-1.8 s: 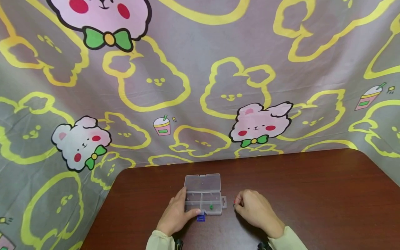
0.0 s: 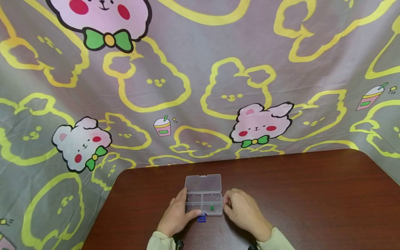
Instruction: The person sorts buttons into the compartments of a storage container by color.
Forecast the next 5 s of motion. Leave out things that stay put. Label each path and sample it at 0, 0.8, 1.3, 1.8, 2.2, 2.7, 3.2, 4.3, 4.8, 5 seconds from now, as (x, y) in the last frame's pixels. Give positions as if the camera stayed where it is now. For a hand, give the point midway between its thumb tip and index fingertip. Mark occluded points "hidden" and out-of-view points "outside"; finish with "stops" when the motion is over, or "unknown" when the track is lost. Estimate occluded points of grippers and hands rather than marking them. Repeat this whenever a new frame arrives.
right hand: (226, 206) (219, 208) (216, 209) (215, 209) (215, 209) (214, 209) (214, 209) (218, 206) (226, 202) (229, 200)

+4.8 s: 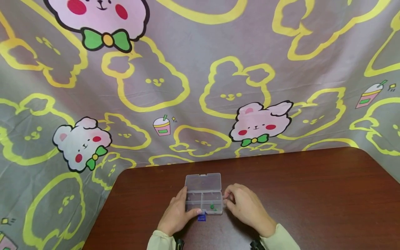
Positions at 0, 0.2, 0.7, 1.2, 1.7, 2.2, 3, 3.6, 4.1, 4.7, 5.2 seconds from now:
right hand: (226, 201) (229, 199) (237, 194) (241, 194) (244, 197) (245, 198) (245, 199) (245, 199) (247, 199) (247, 197) (246, 196)

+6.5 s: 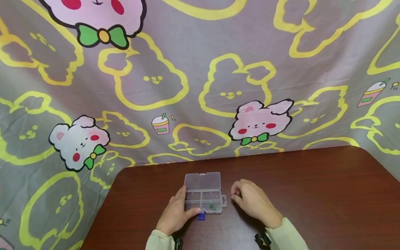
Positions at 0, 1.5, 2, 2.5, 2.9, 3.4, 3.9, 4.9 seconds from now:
right hand: (233, 197) (222, 195) (218, 195) stops

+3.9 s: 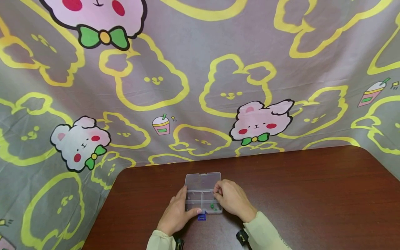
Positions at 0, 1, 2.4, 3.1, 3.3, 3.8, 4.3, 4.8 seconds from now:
right hand: (215, 195) (217, 194) (235, 195) (242, 200) (243, 202) (244, 210) stops

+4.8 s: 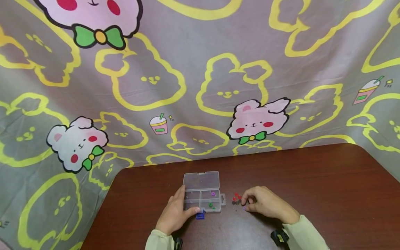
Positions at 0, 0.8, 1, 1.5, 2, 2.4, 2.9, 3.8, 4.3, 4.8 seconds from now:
purple button: (244, 207) (244, 207) (244, 207) (244, 207) (244, 206) (244, 206) (243, 205) (242, 203) (238, 200) (233, 197)
right hand: (244, 208) (243, 209) (244, 209) (244, 209) (244, 209) (244, 208) (244, 207) (242, 204) (239, 201) (235, 198)

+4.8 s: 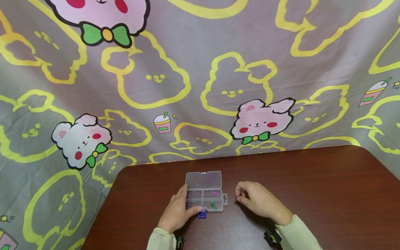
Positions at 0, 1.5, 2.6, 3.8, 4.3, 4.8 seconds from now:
right hand: (237, 198) (224, 197) (220, 196) stops

